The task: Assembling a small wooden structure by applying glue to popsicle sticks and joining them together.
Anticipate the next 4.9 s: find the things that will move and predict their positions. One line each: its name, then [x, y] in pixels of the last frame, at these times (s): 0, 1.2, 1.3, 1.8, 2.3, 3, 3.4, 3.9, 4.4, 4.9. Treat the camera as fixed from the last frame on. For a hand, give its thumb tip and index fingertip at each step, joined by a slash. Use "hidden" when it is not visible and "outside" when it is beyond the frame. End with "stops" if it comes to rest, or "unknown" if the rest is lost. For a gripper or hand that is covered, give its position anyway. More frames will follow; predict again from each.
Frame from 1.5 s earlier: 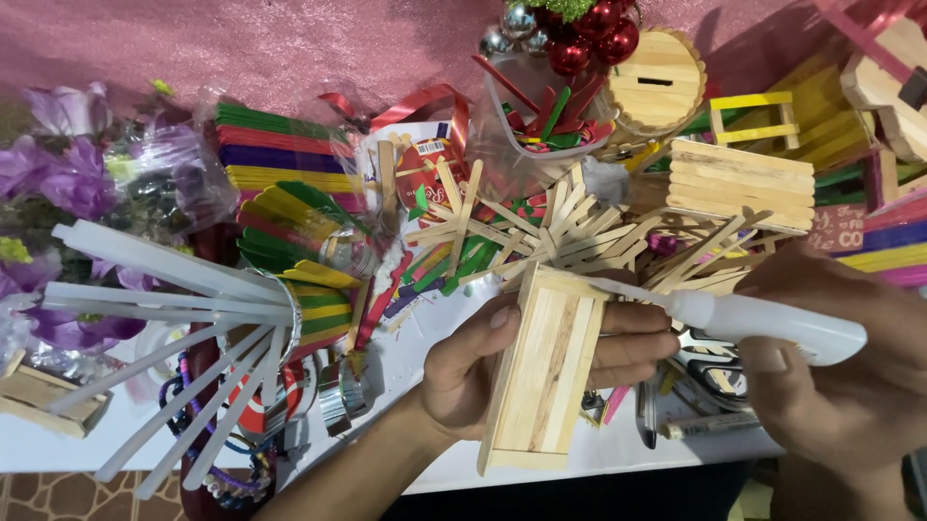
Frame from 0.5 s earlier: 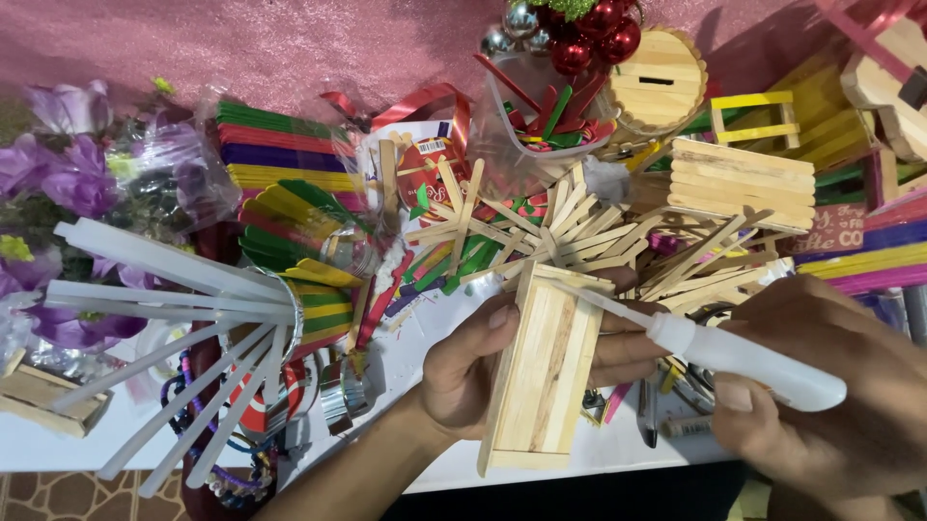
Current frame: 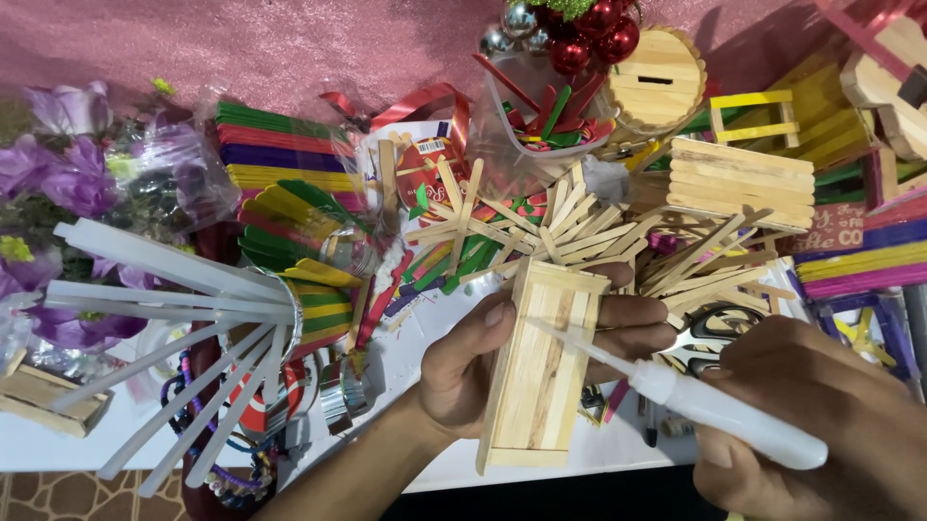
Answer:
rectangular popsicle-stick tray: [540, 366] [536, 358] [536, 357] [528, 349] [471, 291] [524, 307] [521, 303] [518, 308] [506, 322] [521, 323]
white glue bottle: [727, 414] [693, 499] [686, 510] outside outside [871, 415] [855, 411] stops
left hand: [510, 316]/[646, 304] [502, 308]/[623, 277] [503, 306]/[619, 275] [486, 296]/[607, 264] [414, 241]/[512, 200] [484, 259]/[553, 219] [483, 260]/[546, 226] [487, 284]/[507, 209] [486, 362]/[454, 222] [501, 379]/[467, 221]
right hand: [706, 432]/[701, 373] [678, 501]/[672, 440] outside/[671, 456] outside/[665, 511] [850, 386]/[886, 380] [825, 399]/[854, 429] [818, 398]/[854, 423] [787, 417]/[791, 433] [561, 416]/[599, 336] [568, 407]/[633, 337]

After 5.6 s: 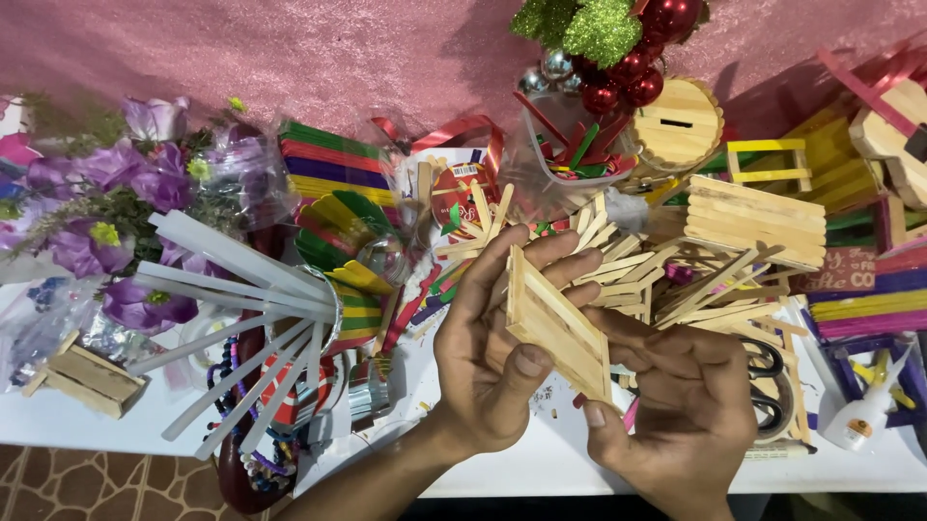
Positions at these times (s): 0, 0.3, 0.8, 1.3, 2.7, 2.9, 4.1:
rectangular popsicle-stick tray: [558, 327] [559, 326] [557, 323] [556, 322] [540, 315] [540, 316] [535, 323]
left hand: [533, 354]/[516, 232] [527, 355]/[520, 230] [515, 342]/[522, 230] [510, 348]/[522, 229] [520, 345]/[493, 216] [522, 349]/[495, 218] [479, 250]/[581, 238]
right hand: [592, 405]/[657, 349] [593, 400]/[660, 347] [592, 399]/[657, 346] [590, 399]/[659, 347] [596, 407]/[659, 338] [596, 403]/[664, 343] [598, 384]/[633, 362]

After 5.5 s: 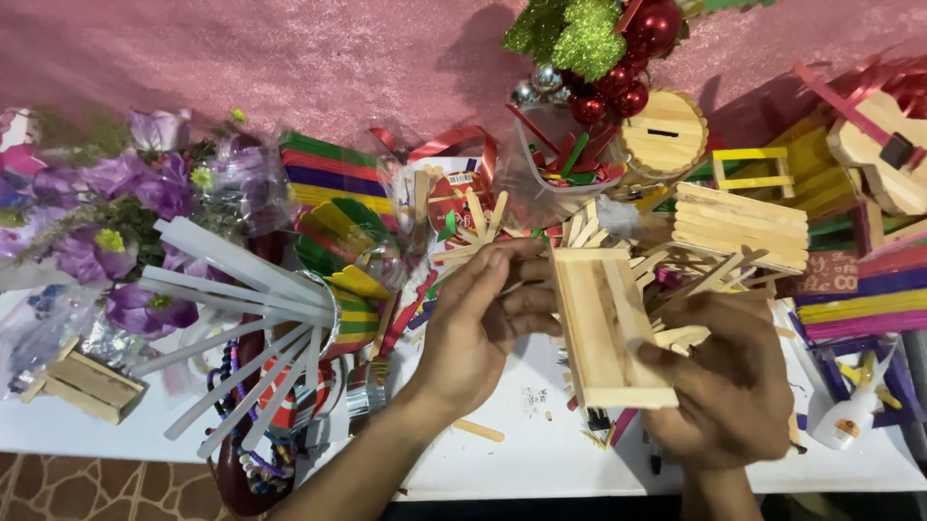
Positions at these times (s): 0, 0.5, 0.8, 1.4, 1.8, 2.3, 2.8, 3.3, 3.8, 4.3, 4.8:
rectangular popsicle-stick tray: [608, 327] [593, 370] [589, 380] [569, 338] [557, 321] [487, 269] [506, 282] [525, 301] [542, 315] stops
plain wooden popsicle stick: hidden hidden hidden hidden hidden hidden [582, 307] [632, 268] [577, 288] stops
left hand: [505, 261]/[537, 247] [525, 289]/[564, 264] [521, 291]/[551, 276] [569, 317]/[559, 268] [563, 304]/[539, 274] [494, 259]/[462, 228] [508, 262]/[484, 224] [526, 283]/[513, 241] [548, 302]/[538, 265] [548, 301]/[542, 267] [541, 291]/[532, 258]
right hand: [646, 380]/[650, 345] [662, 439]/[630, 397] [662, 450]/[625, 408] [608, 368]/[604, 362] [621, 341]/[611, 315] [724, 314]/[716, 305] [587, 329]/[608, 338] [631, 307]/[630, 310] [605, 320]/[605, 319] [597, 329]/[600, 321] [600, 323]/[597, 312]

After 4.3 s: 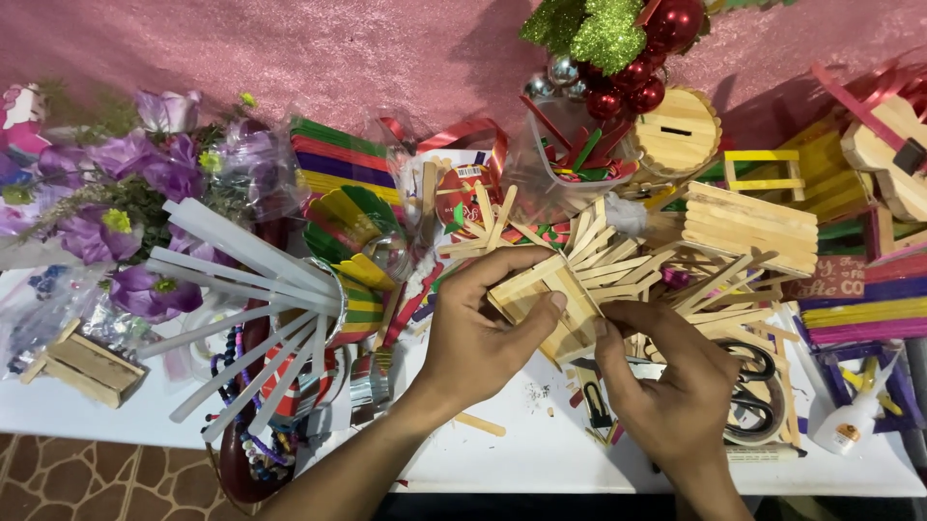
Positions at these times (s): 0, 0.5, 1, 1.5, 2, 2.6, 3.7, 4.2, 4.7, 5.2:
rectangular popsicle-stick tray: [549, 310] [546, 306] [547, 306] [576, 319] [586, 313] [588, 311] [598, 311] stops
plain wooden popsicle stick: [582, 287] [580, 281] [580, 282] [598, 293] [602, 281] [601, 277] [606, 277] [604, 279] [608, 279] [613, 281]
left hand: [558, 294]/[552, 259] [551, 283]/[542, 250] [550, 280]/[539, 242] [546, 280]/[549, 261] [540, 278]/[538, 263] [542, 276]/[539, 255] [548, 284]/[548, 250] [546, 282]/[547, 254] [545, 280]/[545, 259] [557, 291]/[558, 267]
right hand: [606, 323]/[609, 315] [608, 318]/[605, 306] [597, 322]/[600, 293] [615, 316]/[611, 295] [649, 316]/[650, 282] [663, 304]/[667, 281] [689, 297]/[703, 280] [679, 302]/[686, 288] [679, 303]/[681, 279] [679, 297]/[681, 277]

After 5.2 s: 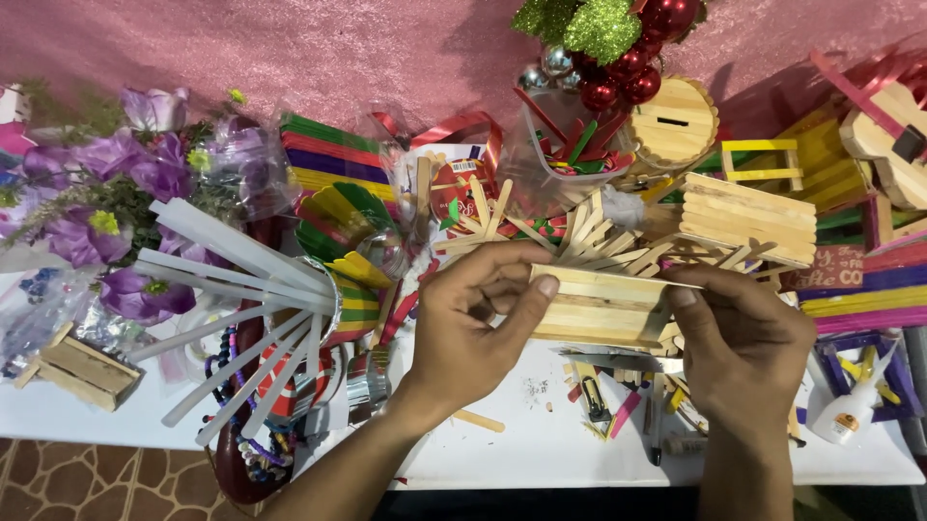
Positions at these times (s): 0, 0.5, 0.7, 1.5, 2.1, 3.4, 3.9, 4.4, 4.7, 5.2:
rectangular popsicle-stick tray: [598, 307] [606, 314] [614, 317] [624, 331] [617, 328] [612, 319] [600, 303] [628, 338] [620, 333] [621, 325]
plain wooden popsicle stick: [610, 275] [613, 282] [619, 288] [627, 313] [620, 292] [616, 282] [607, 267] [641, 303] [629, 295] [631, 286]
left hand: [554, 286]/[554, 262] [560, 293]/[565, 277] [561, 297]/[567, 280] [577, 318]/[583, 306] [574, 301]/[579, 289] [563, 294]/[576, 279] [550, 282]/[563, 269] [581, 309]/[593, 293] [574, 306]/[586, 286] [568, 298]/[581, 283]
right hand: [676, 291]/[679, 270] [693, 300]/[684, 274] [711, 300]/[694, 268] [679, 319]/[674, 311] [666, 302]/[662, 287] [662, 293]/[656, 274] [837, 325]/[824, 300] [714, 327]/[720, 301] [705, 311]/[702, 296] [753, 317]/[748, 284]

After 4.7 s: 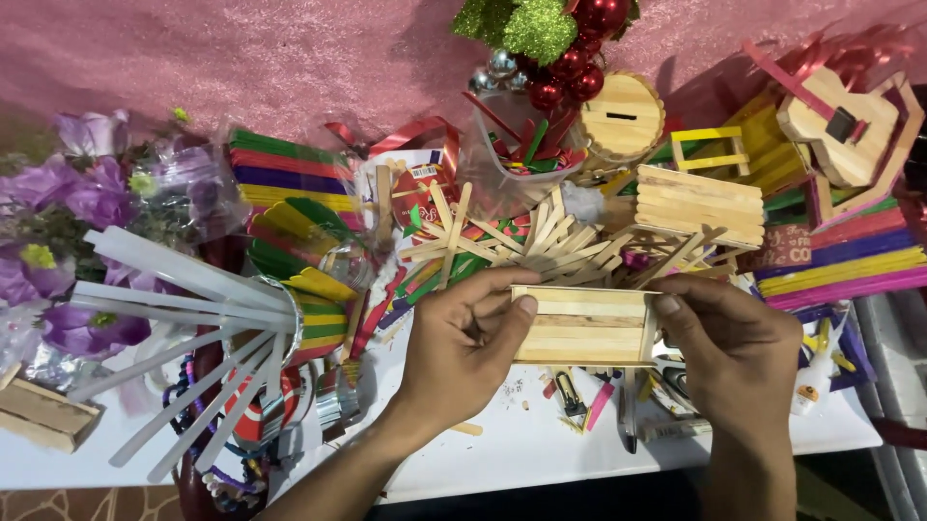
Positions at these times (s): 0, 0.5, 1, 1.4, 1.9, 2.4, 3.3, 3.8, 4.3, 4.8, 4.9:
rectangular popsicle-stick tray: [582, 327] [580, 320] [594, 328] [603, 367] [593, 358] [590, 358] [601, 349] [597, 357] [593, 371] [587, 367] [587, 365]
plain wooden popsicle stick: [588, 289] [587, 281] [600, 291] [610, 329] [597, 323] [583, 317] [609, 306] [604, 314] [605, 324] [598, 318] [598, 315]
left hand: [533, 304]/[545, 283] [527, 298]/[539, 281] [543, 308]/[555, 290] [561, 335]/[575, 320] [549, 328]/[562, 312] [552, 326]/[563, 310] [583, 421]/[591, 288] [574, 427]/[579, 303] [562, 443]/[579, 310] [556, 447]/[564, 300] [555, 443]/[562, 295]
right hand: [664, 299]/[660, 284] [707, 302]/[701, 270] [911, 423]/[881, 415] [649, 352]/[634, 334] [607, 406]/[610, 317] [573, 398]/[591, 320] [579, 399]/[613, 303] [579, 418]/[609, 305] [708, 339]/[670, 319] [682, 350]/[673, 332] [680, 350]/[670, 331]

